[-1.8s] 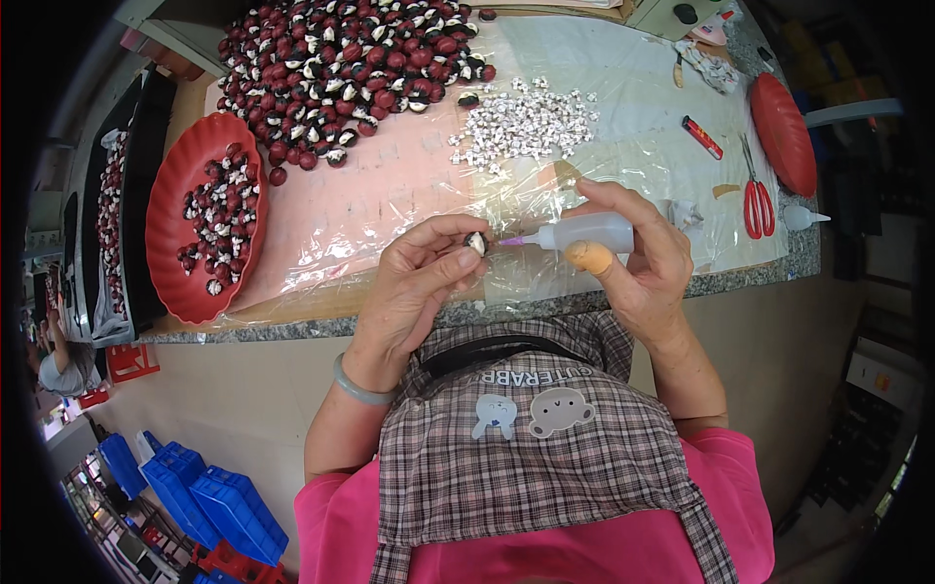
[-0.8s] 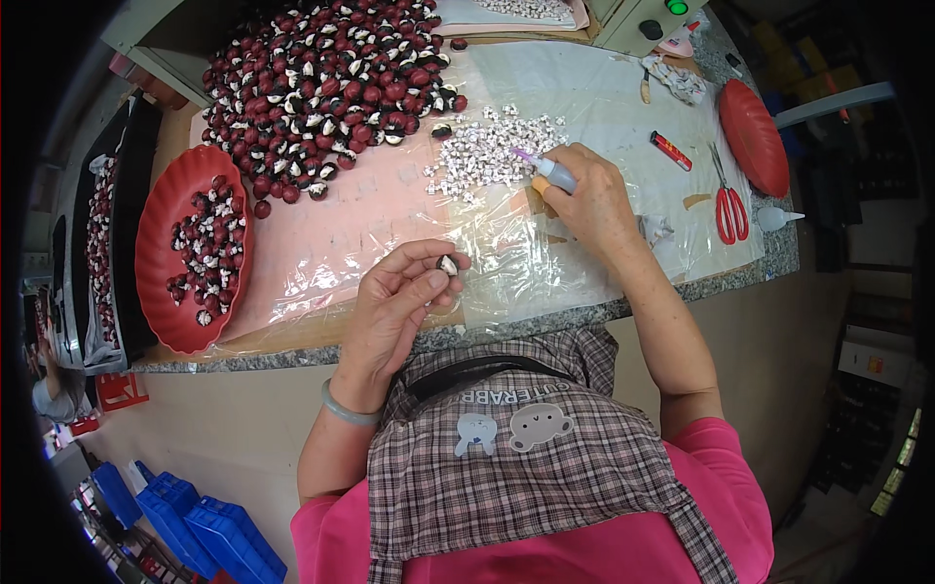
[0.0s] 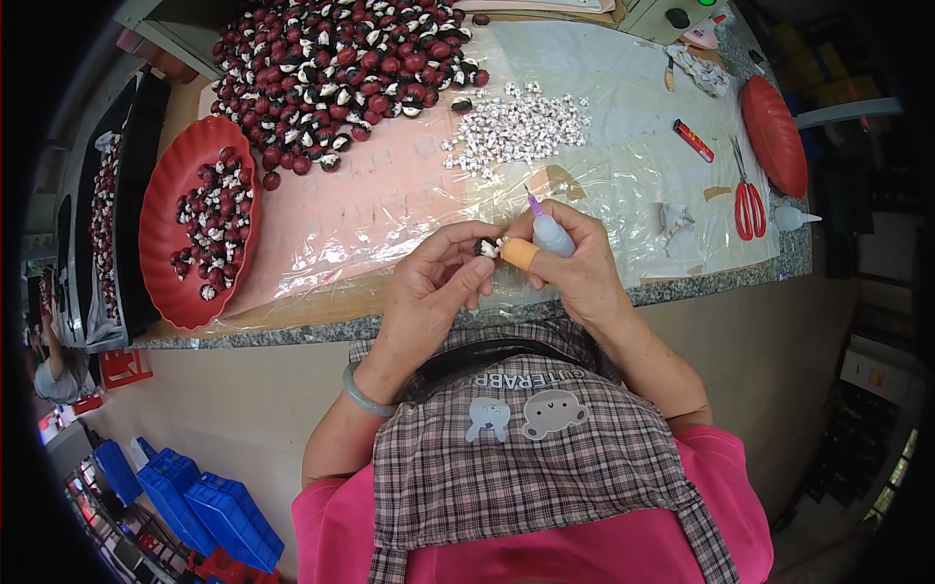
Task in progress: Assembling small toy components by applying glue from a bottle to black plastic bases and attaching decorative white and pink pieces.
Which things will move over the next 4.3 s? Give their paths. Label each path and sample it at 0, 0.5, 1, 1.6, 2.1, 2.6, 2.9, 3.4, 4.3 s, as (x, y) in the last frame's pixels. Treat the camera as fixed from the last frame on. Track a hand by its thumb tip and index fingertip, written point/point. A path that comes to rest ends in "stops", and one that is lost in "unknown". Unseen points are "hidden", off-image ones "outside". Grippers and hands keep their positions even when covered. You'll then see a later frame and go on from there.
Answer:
glue bottle with purple nozzle: (549, 232) (553, 248) (545, 265) (560, 242) (568, 237) (584, 223) (590, 232) (581, 239) (587, 227)
black, white and maroon toy base: (486, 248) (491, 254) (492, 262) (304, 192) (335, 192) (439, 244) stops
black, white and maroon toy base: (329, 162) (329, 162) (329, 162) (327, 162) (366, 176) (473, 245) stops
left hand: (489, 262)/(497, 230) (494, 269)/(498, 236) (485, 273)/(495, 246) (340, 182)/(327, 172) (359, 180)/(360, 173) (455, 246)/(469, 223) (464, 254)/(478, 231) (469, 256)/(480, 237) (462, 252)/(477, 230)
right hand: (509, 246)/(514, 240) (512, 255)/(522, 248) (510, 269)/(519, 260) (525, 258)/(515, 234) (545, 248)/(550, 217) (576, 233)/(578, 191) (585, 240)/(596, 180) (566, 252)/(581, 189) (574, 238)/(588, 187)

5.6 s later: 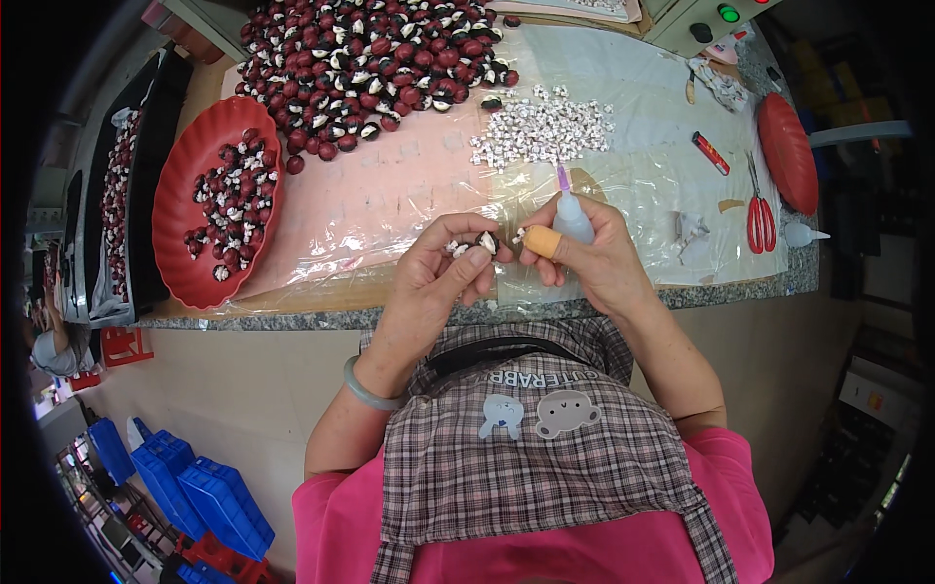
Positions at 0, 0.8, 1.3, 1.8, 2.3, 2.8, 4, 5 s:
glue bottle with purple nozzle: (571, 218) (568, 253) (581, 231) (594, 237) (582, 221) (607, 227) (591, 246) (532, 160)
black, white and maroon toy base: (457, 248) (478, 258) hidden hidden hidden hidden hidden hidden
black, white and maroon toy base: (486, 242) (503, 251) (400, 213) hidden hidden hidden hidden hidden
black, white and maroon toy base: hidden hidden hidden hidden (426, 191) (487, 236) (488, 244) (437, 244)
left hand: (485, 251)/(493, 220) (504, 265)/(507, 239) (387, 226)/(388, 199) (321, 143)/(329, 119) (422, 197)/(423, 172) (482, 243)/(485, 215) (481, 247)/(490, 225) (430, 251)/(439, 225)
right hand: (531, 233)/(528, 228) (524, 252)/(525, 248) (536, 237)/(534, 199) (549, 245)/(547, 218) (584, 232)/(582, 202) (593, 240)/(607, 185) (567, 263)/(590, 203) (515, 172)/(522, 152)

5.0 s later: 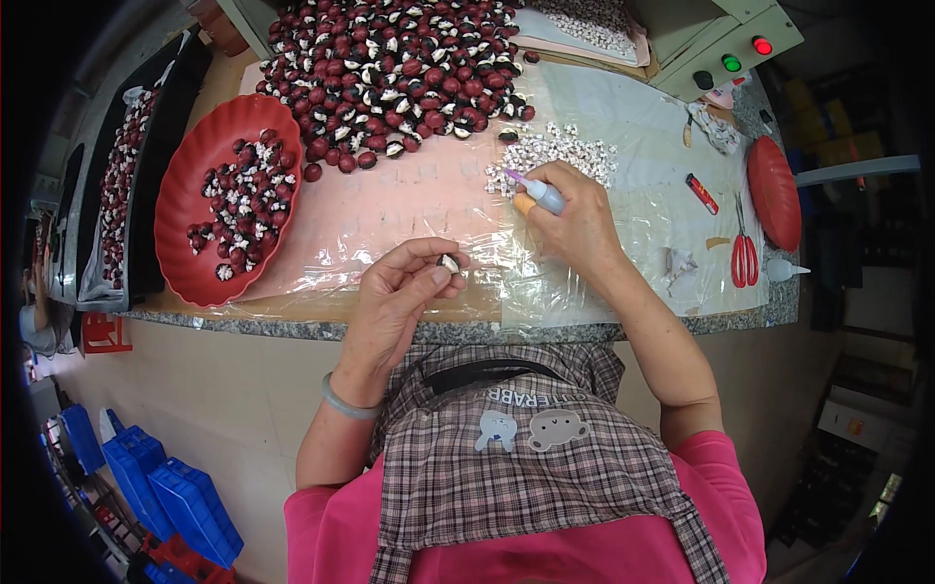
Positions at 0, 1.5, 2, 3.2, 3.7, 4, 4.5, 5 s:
glue bottle with purple nozzle: (542, 193) (556, 268) (598, 272) (621, 270) (614, 273) (622, 273) (620, 210) (595, 208)
black, white and maroon toy base: (450, 264) (500, 264) hidden (475, 273) (477, 273) (474, 271) (472, 266) (465, 271)
black, white and maroon toy base: (508, 136) (508, 136) hidden (516, 271) (517, 271) (512, 270) (505, 266) (501, 269)
small white and pink piece: hidden (509, 265) hidden (468, 274) (470, 274) (468, 273) (463, 273) (459, 272)
left hand: (443, 270)/(453, 246) (498, 273)/(504, 247) (503, 138)/(519, 121) (511, 277)/(522, 252) (514, 277)/(526, 255) (505, 272)/(520, 251) (493, 270)/(512, 247) (491, 275)/(509, 249)
right hand: (525, 202)/(533, 184) (521, 274)/(525, 253) (560, 273)/(563, 250) (614, 278)/(631, 224) (597, 284)/(620, 229) (606, 284)/(632, 234) (599, 215)/(604, 184) (591, 213)/(590, 194)

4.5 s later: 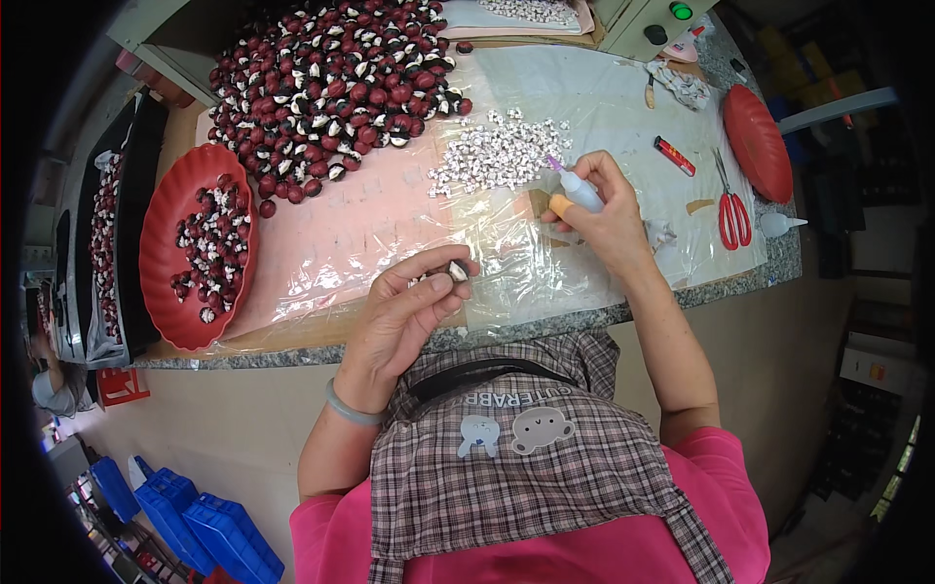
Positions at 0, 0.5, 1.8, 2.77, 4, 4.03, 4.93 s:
glue bottle with purple nozzle: (579, 190) (552, 192) (538, 277) (563, 259) (585, 233) (583, 234) (570, 263)
black, white and maroon toy base: (424, 276) (417, 283) (440, 296) hidden hidden hidden hidden
black, white and maroon toy base: (457, 270) (452, 275) (475, 279) hidden hidden hidden hidden
small white and pink piece: (415, 285) (411, 285) (436, 299) hidden hidden hidden hidden
left hand: (444, 277)/(462, 250) (442, 283)/(459, 253) (477, 287)/(487, 261) (225, 252)/(219, 221) (460, 271)/(468, 243) (463, 273)/(470, 244) (469, 286)/(474, 258)
right hand: (556, 198)/(558, 165) (548, 198)/(544, 178) (508, 281)/(509, 267) (520, 274)/(515, 239) (569, 245)/(579, 202) (567, 247)/(578, 202) (550, 283)/(568, 220)

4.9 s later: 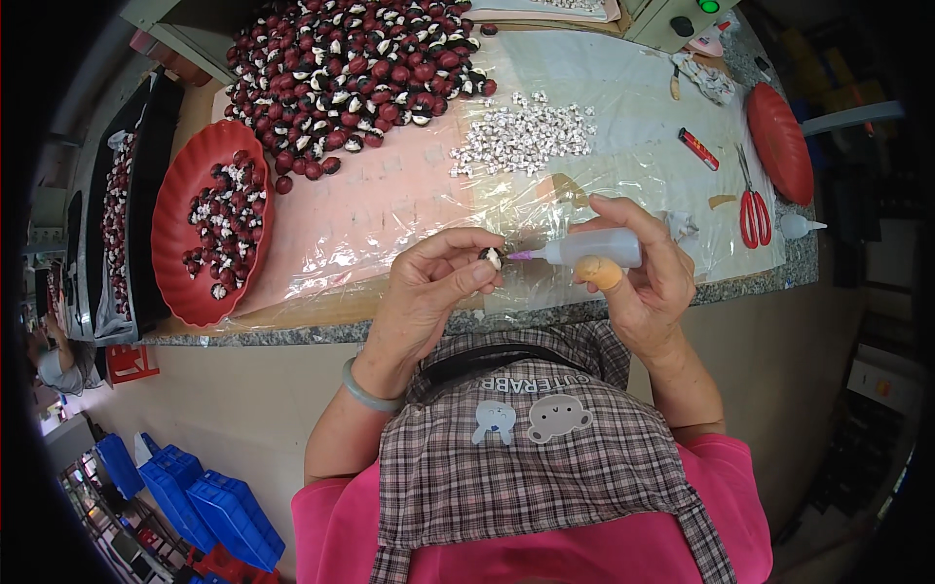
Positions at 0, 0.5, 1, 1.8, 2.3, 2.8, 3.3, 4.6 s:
glue bottle with purple nozzle: (595, 248) (613, 223) (580, 166) (569, 184) (567, 236) (553, 252) (571, 243) (542, 273)
small white and pink piece: hidden hidden hidden hidden (514, 246) (508, 259) (521, 249) (498, 256)
left hand: (489, 267)/(496, 240) (472, 263)/(483, 236) (469, 260)/(479, 230) (469, 256)/(481, 227) (476, 261)/(487, 234) (485, 264)/(493, 237) (482, 261)/(491, 241) (486, 276)/(499, 242)
right hand: (574, 267)/(594, 204) (608, 231)/(618, 191) (557, 175)/(565, 153) (550, 192)/(550, 175) (527, 255)/(525, 237) (528, 264)/(521, 245) (546, 256)/(536, 237) (522, 275)/(529, 257)

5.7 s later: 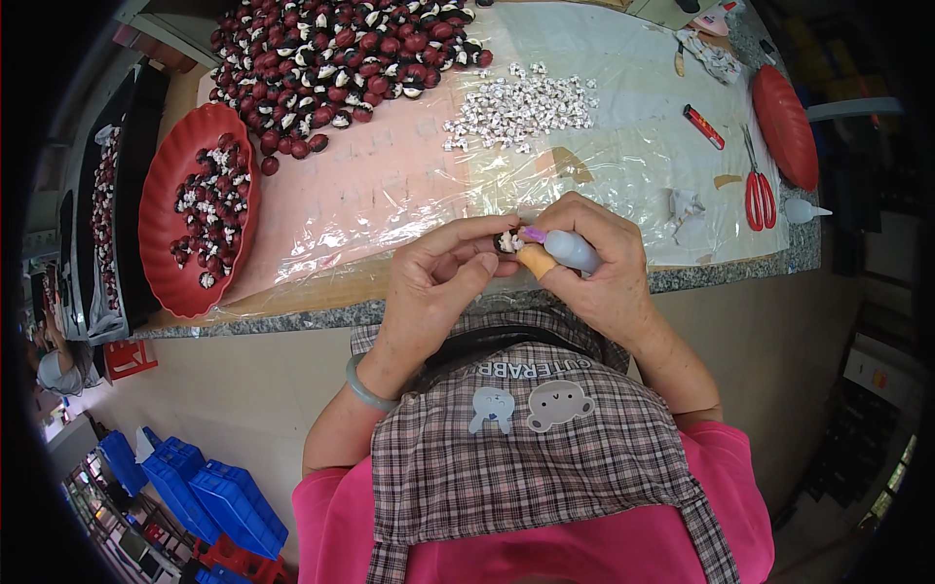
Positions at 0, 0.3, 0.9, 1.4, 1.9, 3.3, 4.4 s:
glue bottle with purple nozzle: (568, 250) (568, 252) (578, 237) (709, 233) (576, 298) (558, 205) (586, 249)
black, white and maroon toy base: (505, 242) (506, 244) (498, 240) (521, 239) (513, 240) (526, 246) (521, 245)
crumpled white tissue: (685, 209) (685, 209) (685, 209) (675, 229) (532, 278) (543, 260) (550, 278)
left hand: (493, 258)/(507, 223) (500, 258)/(506, 224) (495, 264)/(496, 219) (517, 273)/(524, 219) (513, 267)/(513, 216) (523, 258)/(518, 239) (517, 256)/(517, 230)
right hand: (535, 254)/(538, 235) (535, 254)/(538, 238) (535, 245)/(548, 218) (678, 227)/(681, 212) (524, 283)/(534, 255) (521, 212)/(536, 206) (542, 251)/(549, 244)

